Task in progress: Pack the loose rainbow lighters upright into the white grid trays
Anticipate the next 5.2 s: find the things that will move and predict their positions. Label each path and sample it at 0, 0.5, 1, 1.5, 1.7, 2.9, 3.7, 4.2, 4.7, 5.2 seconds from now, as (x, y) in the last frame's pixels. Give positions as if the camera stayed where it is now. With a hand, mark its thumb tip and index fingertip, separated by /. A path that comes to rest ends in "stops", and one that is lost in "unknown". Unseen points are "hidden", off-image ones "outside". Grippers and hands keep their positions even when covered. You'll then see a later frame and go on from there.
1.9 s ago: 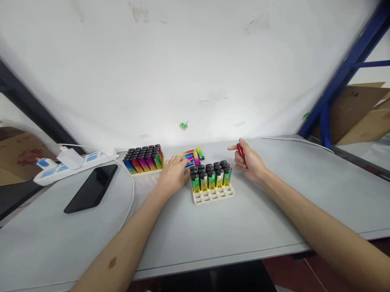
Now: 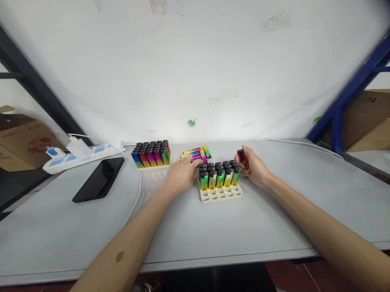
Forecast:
red and gold lighter: (244, 160) (252, 177) (208, 183) (205, 184) stops
blue and gold lighter: (197, 165) (197, 165) (198, 166) (197, 166) (198, 166) (214, 162) (249, 153) (249, 155) (246, 158) (247, 158)
left hand: (195, 171)/(202, 163) (197, 171)/(201, 167) (197, 171)/(199, 165) (198, 169)/(195, 169) (199, 169)/(195, 169) (199, 172)/(207, 167) (198, 171)/(204, 169) (196, 171)/(197, 171) (197, 171)/(198, 171) (197, 170)/(194, 169)
right hand: (240, 146)/(239, 162) (251, 159)/(246, 160) (212, 185)/(211, 178) (208, 192)/(214, 188) (208, 193)/(213, 191) (225, 174)/(219, 164) (249, 141)/(248, 157) (246, 146)/(248, 158) (242, 149)/(246, 162) (247, 145)/(240, 156)

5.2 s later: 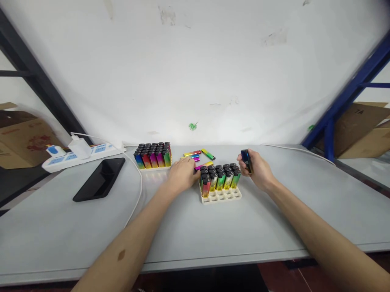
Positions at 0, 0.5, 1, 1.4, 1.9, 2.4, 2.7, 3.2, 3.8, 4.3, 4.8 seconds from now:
blue and gold lighter: (247, 161) (240, 172) (218, 186) (216, 186) (217, 186) (214, 187) stops
magenta and gold lighter: (203, 165) (195, 159) (198, 160) (199, 160) (198, 160) (198, 159) (203, 160) (218, 163) (241, 155) (248, 162) (249, 162)
left hand: (198, 173)/(195, 171) (199, 161)/(198, 157) (202, 161)/(205, 156) (203, 161)/(206, 157) (204, 161)/(206, 157) (202, 161)/(205, 157) (203, 161)/(201, 159) (199, 168)/(206, 163) (193, 166)/(191, 162) (194, 168)/(193, 166) (196, 170)/(195, 170)
right hand: (247, 149)/(240, 159) (245, 163)/(245, 163) (224, 185)/(221, 181) (224, 184)/(219, 181) (226, 181)/(220, 179) (244, 157)/(241, 158) (232, 167)/(227, 163) (231, 174)/(223, 167) (239, 154)/(238, 158) (248, 148)/(238, 158) (249, 145)/(239, 156)

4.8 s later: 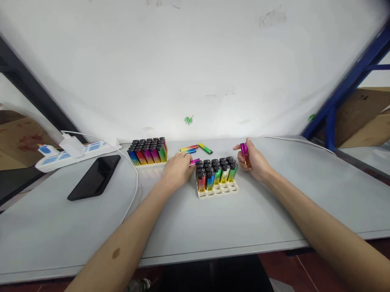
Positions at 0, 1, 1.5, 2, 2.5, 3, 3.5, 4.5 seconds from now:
magenta and gold lighter: (246, 155) (247, 154) (248, 154) (247, 155) (249, 156) (226, 175) (220, 180) (217, 180)
magenta and gold lighter: (194, 161) (193, 157) (193, 156) (193, 155) (192, 154) (192, 155) (194, 158) (201, 155)
left hand: (192, 165)/(191, 165) (190, 162)/(195, 154) (191, 162)/(197, 152) (192, 161)/(197, 150) (192, 160)/(196, 150) (193, 160)/(195, 148) (192, 162)/(195, 156) (200, 160)/(205, 155)
right hand: (245, 138)/(236, 150) (246, 141)/(247, 158) (245, 146)/(249, 158) (249, 139)/(243, 155) (249, 143)/(250, 151) (228, 173)/(230, 167) (223, 177)/(225, 174) (236, 147)/(234, 152)

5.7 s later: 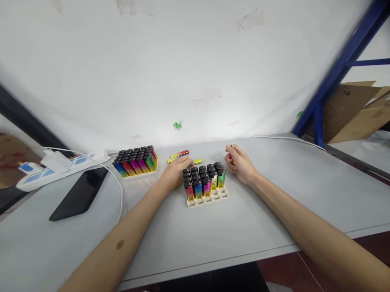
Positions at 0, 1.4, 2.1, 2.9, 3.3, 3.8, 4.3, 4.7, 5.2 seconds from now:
magenta and gold lighter: (232, 156) (236, 155) (234, 157) (227, 175) (218, 184) stops
green and gold lighter: (195, 162) (191, 165) (191, 166) (191, 165) (190, 163) (192, 162) (199, 165) (201, 165) (234, 156)
left hand: (191, 168)/(192, 171) (184, 170)/(189, 170) (185, 172)/(190, 167) (181, 171)/(188, 165) (184, 167)/(188, 162) (187, 165)/(190, 161) (197, 164)/(197, 163) (196, 164)/(198, 162) (183, 165)/(184, 158)
right hand: (226, 145)/(228, 152) (234, 144)/(239, 161) (231, 145)/(233, 163) (225, 169)/(226, 165) (214, 185)/(216, 178) (216, 174)/(217, 170) (219, 170)/(210, 166) (217, 174)/(210, 170) (232, 143)/(234, 151)

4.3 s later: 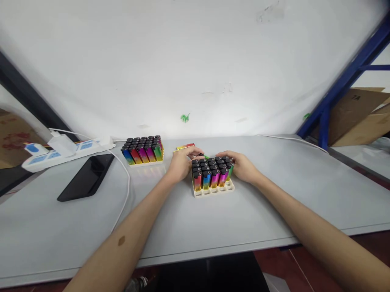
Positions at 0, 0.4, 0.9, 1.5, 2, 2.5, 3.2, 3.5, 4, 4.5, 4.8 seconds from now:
green and gold lighter: (206, 157) (208, 158) (241, 151) (239, 145) (244, 151) (252, 153) (247, 150) (243, 154) (247, 151) (244, 152) (243, 152)
left hand: (204, 157)/(203, 155) (203, 156)/(204, 155) (189, 158)/(190, 150) (188, 159)/(190, 153) (188, 161)/(191, 153) (188, 161)/(191, 153) (189, 160)/(191, 152) (188, 161)/(191, 153) (189, 161)/(191, 153) (191, 160)/(191, 156) (190, 160)/(190, 158)
right hand: (225, 164)/(216, 159) (223, 168)/(216, 164) (241, 138)/(241, 146) (236, 145)/(236, 143) (245, 137)/(244, 145) (253, 135)/(247, 144) (245, 141)/(247, 154) (241, 140)/(234, 151) (245, 141)/(247, 155) (242, 142)/(245, 157) (241, 143)/(242, 157)

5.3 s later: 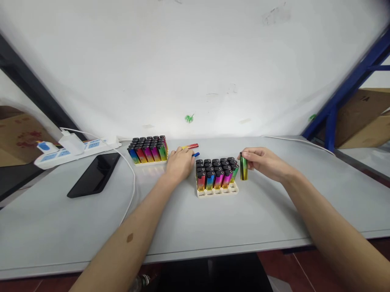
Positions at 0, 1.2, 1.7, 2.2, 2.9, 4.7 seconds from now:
green and gold lighter: (244, 166) (235, 178) stops
blue and gold lighter: (195, 155) (204, 152) (216, 156) (249, 149) (245, 154) hidden
red and gold lighter: (191, 146) (191, 146) (191, 146) (192, 146) (196, 155) (194, 156)
left hand: (193, 157)/(194, 159) (202, 157)/(202, 154) (207, 160)/(212, 157) (192, 157)/(194, 148) (193, 162)/(197, 156) (190, 159)/(194, 159)
right hand: (241, 154)/(242, 163) (235, 151)/(237, 160) (221, 160)/(218, 156) (250, 136)/(243, 147) (242, 143)/(245, 158) unknown

